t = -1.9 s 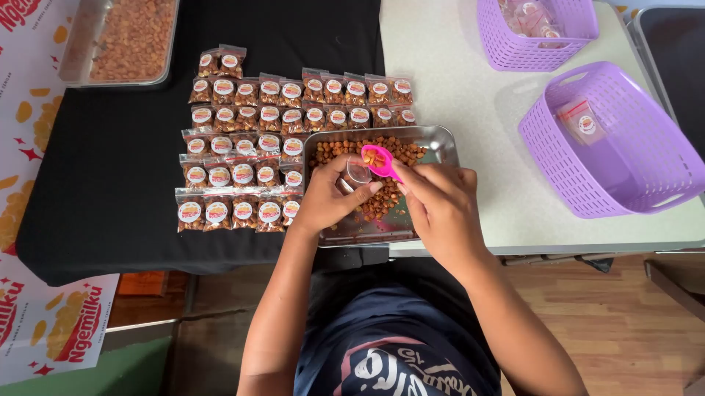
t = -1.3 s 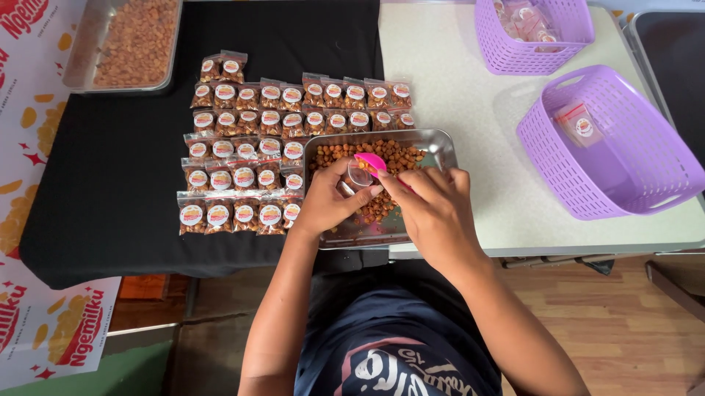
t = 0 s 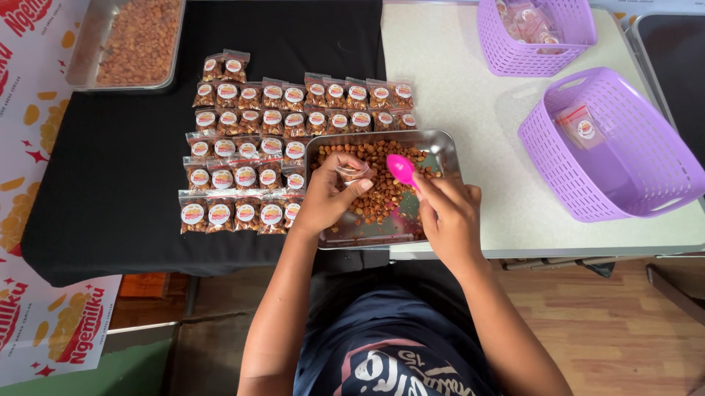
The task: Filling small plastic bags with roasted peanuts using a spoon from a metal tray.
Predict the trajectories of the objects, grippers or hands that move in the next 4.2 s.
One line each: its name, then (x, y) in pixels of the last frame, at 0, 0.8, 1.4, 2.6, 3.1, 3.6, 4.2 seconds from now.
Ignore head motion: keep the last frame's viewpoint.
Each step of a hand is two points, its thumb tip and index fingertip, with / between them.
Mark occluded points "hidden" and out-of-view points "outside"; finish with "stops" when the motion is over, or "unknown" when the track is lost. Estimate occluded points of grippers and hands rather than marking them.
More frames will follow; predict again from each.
pink plastic spoon: (404, 173) (421, 202) (407, 197) stops
small clear plastic bag with round label: (352, 175) (355, 193) (370, 203) (371, 209) stops
left hand: (370, 179)/(363, 166) (379, 193)/(382, 184) (388, 201)/(392, 196) (385, 231)/(396, 186) (383, 231)/(393, 182) (383, 232)/(392, 182) (383, 239)/(395, 182)
right hand: (425, 195)/(414, 175) (439, 216)/(429, 197) (383, 210)/(384, 198) (386, 210)/(380, 209) stops

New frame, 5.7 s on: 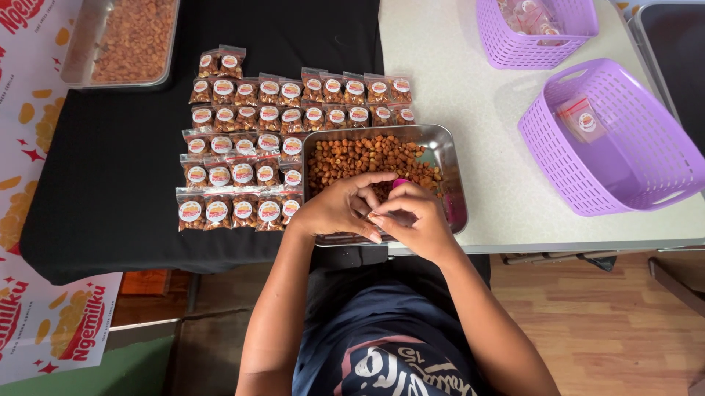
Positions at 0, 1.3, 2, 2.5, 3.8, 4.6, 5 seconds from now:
small clear plastic bag with round label: (373, 213) (375, 213) (365, 191) (269, 63) (252, 57) stops
left hand: (380, 244)/(394, 177) (380, 229)/(389, 174) (369, 201)/(375, 163) (275, 65)/(267, 51) (263, 42)/(238, 36) (357, 165)/(352, 164) (350, 156)/(347, 155)
right hand: (374, 219)/(376, 210) (382, 208)/(380, 204) (385, 199)/(386, 186) (386, 218)/(382, 204) (388, 217)/(384, 206) (380, 214)/(377, 201) (380, 213)/(379, 198)

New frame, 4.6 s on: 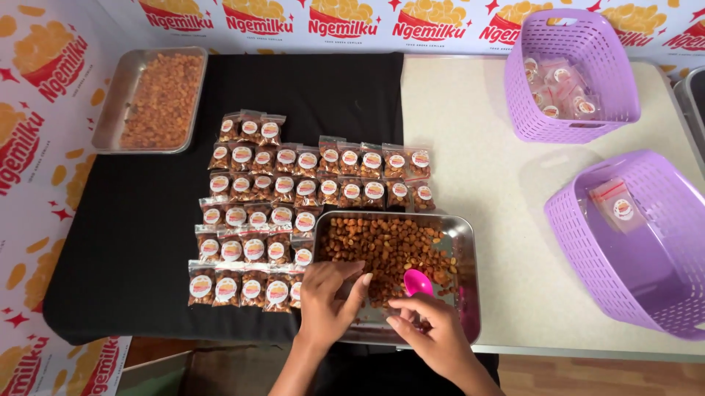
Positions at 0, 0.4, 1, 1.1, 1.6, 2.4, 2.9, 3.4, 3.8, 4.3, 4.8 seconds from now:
small clear plastic bag with round label: hidden hidden hidden hidden hidden hidden hidden hidden (465, 241) (393, 285) (383, 296)
left hand: (368, 277)/(363, 271) (361, 270)/(357, 264) (348, 258)/(345, 251) (350, 265)/(347, 256) (355, 272)/(354, 263) (358, 275)/(355, 264) (359, 276)/(355, 264) (360, 273)/(355, 270) (390, 292)/(380, 258) (395, 283)/(405, 274) (391, 300)/(381, 287)
right hand: (390, 321)/(388, 304) (390, 319)/(391, 302) (471, 286)/(471, 281) (587, 241)/(589, 223) (607, 229)/(621, 224) (631, 222)/(625, 215) (620, 220)/(620, 218) (641, 200)/(643, 193) (485, 254)/(479, 253) (403, 295)/(401, 281) (396, 312)/(393, 290)

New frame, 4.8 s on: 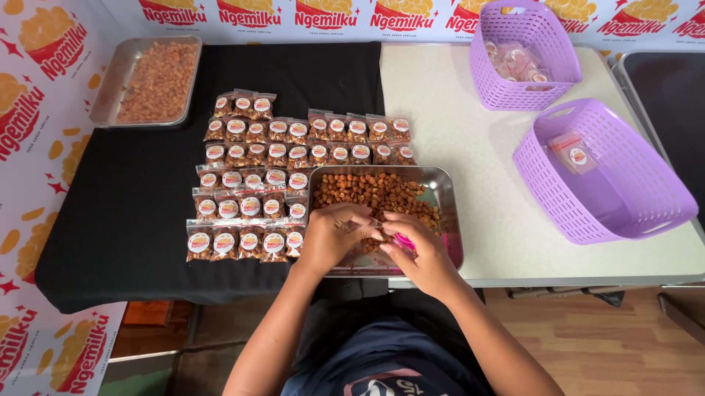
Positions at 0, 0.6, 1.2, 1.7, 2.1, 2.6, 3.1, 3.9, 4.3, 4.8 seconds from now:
small clear plastic bag with round label: (372, 227) (369, 235) (374, 233) (384, 236) (380, 241) (369, 242) (364, 245) (357, 252) (348, 238) (346, 231)
left hand: (380, 228)/(370, 219) (386, 246)/(371, 238) (386, 251)/(381, 225) (392, 245)/(388, 225) (389, 248)/(388, 220) (381, 272)/(385, 223) (377, 277)/(385, 231) (375, 282)/(376, 233) (367, 255)/(367, 218) (360, 245)/(354, 214)
right hand: (385, 242)/(381, 220) (374, 255)/(369, 237) (375, 258)/(366, 242) (376, 256)/(374, 249) (376, 264)/(372, 234) (374, 269)/(366, 241) (382, 254)/(382, 264) (371, 275)/(363, 241) (388, 247)/(387, 226) (426, 257)/(433, 251)

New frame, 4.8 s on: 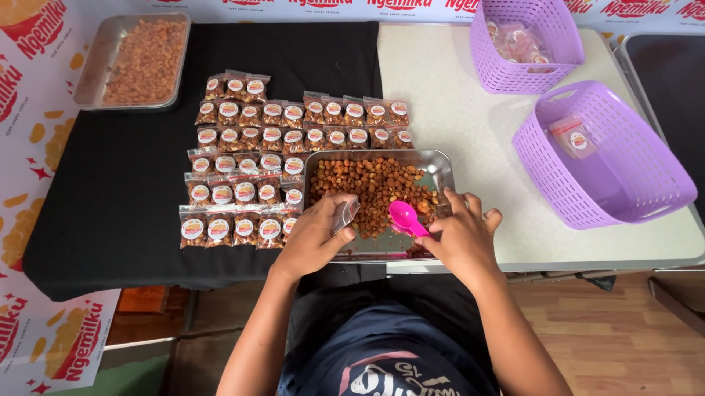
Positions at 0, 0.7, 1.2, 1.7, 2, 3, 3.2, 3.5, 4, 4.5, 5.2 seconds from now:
pink plastic spoon: (410, 222) (415, 215) (397, 245) (385, 225) (384, 222) (397, 214) (393, 217) (386, 219) (375, 221) (366, 211) (393, 202)
small clear plastic bag with round label: (344, 215) (344, 217) (347, 217) (347, 221) (346, 220) (347, 223) (347, 223) (348, 223) (345, 223) (343, 218) (313, 211)
left hand: (358, 229)/(352, 197) (361, 230)/(351, 206) (361, 230)/(355, 202) (367, 245)/(355, 203) (367, 242)/(356, 204) (367, 244)/(356, 207) (368, 244)/(355, 207) (368, 246)/(356, 208) (370, 244)/(356, 208) (362, 236)/(352, 204) (273, 197)/(325, 187)
right hand: (424, 241)/(431, 235) (449, 221)/(434, 214) (414, 241)/(412, 245) (397, 226)/(403, 223) (396, 224)/(403, 221) (414, 218)/(411, 211) (409, 224)/(407, 212) (400, 226)/(396, 210) (385, 233)/(382, 215) (382, 232)/(368, 219) (407, 222)/(404, 201)

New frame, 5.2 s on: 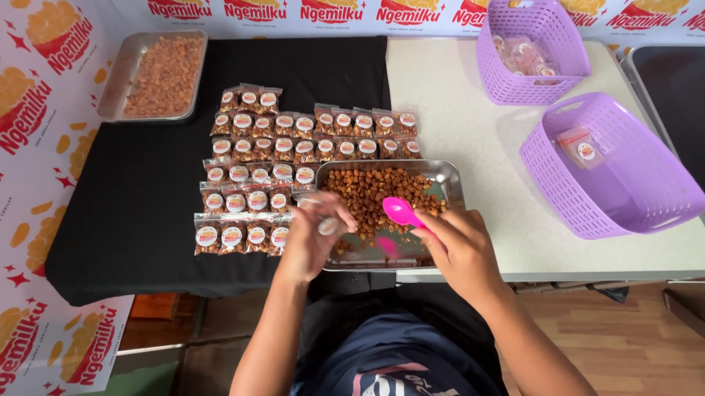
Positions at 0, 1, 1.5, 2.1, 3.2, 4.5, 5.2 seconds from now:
pink plastic spoon: (404, 213) (424, 234) (420, 230) (415, 225) (415, 217) (391, 220) (379, 218)
small clear plastic bag with round label: (325, 221) (337, 224) (348, 219) (356, 219) (358, 223) (362, 229) (357, 229)
left hand: (287, 207)/(337, 198) (341, 231)/(349, 212) (358, 236)/(349, 209) (365, 236)/(354, 210) (370, 242)/(354, 211) (378, 244)/(362, 214) (374, 248)/(356, 221)
right hand: (418, 232)/(414, 212) (430, 246)/(429, 227) (424, 241)/(426, 225) (417, 235)/(420, 216) (423, 234)/(427, 215) (410, 237)/(400, 219) (413, 240)/(387, 235)

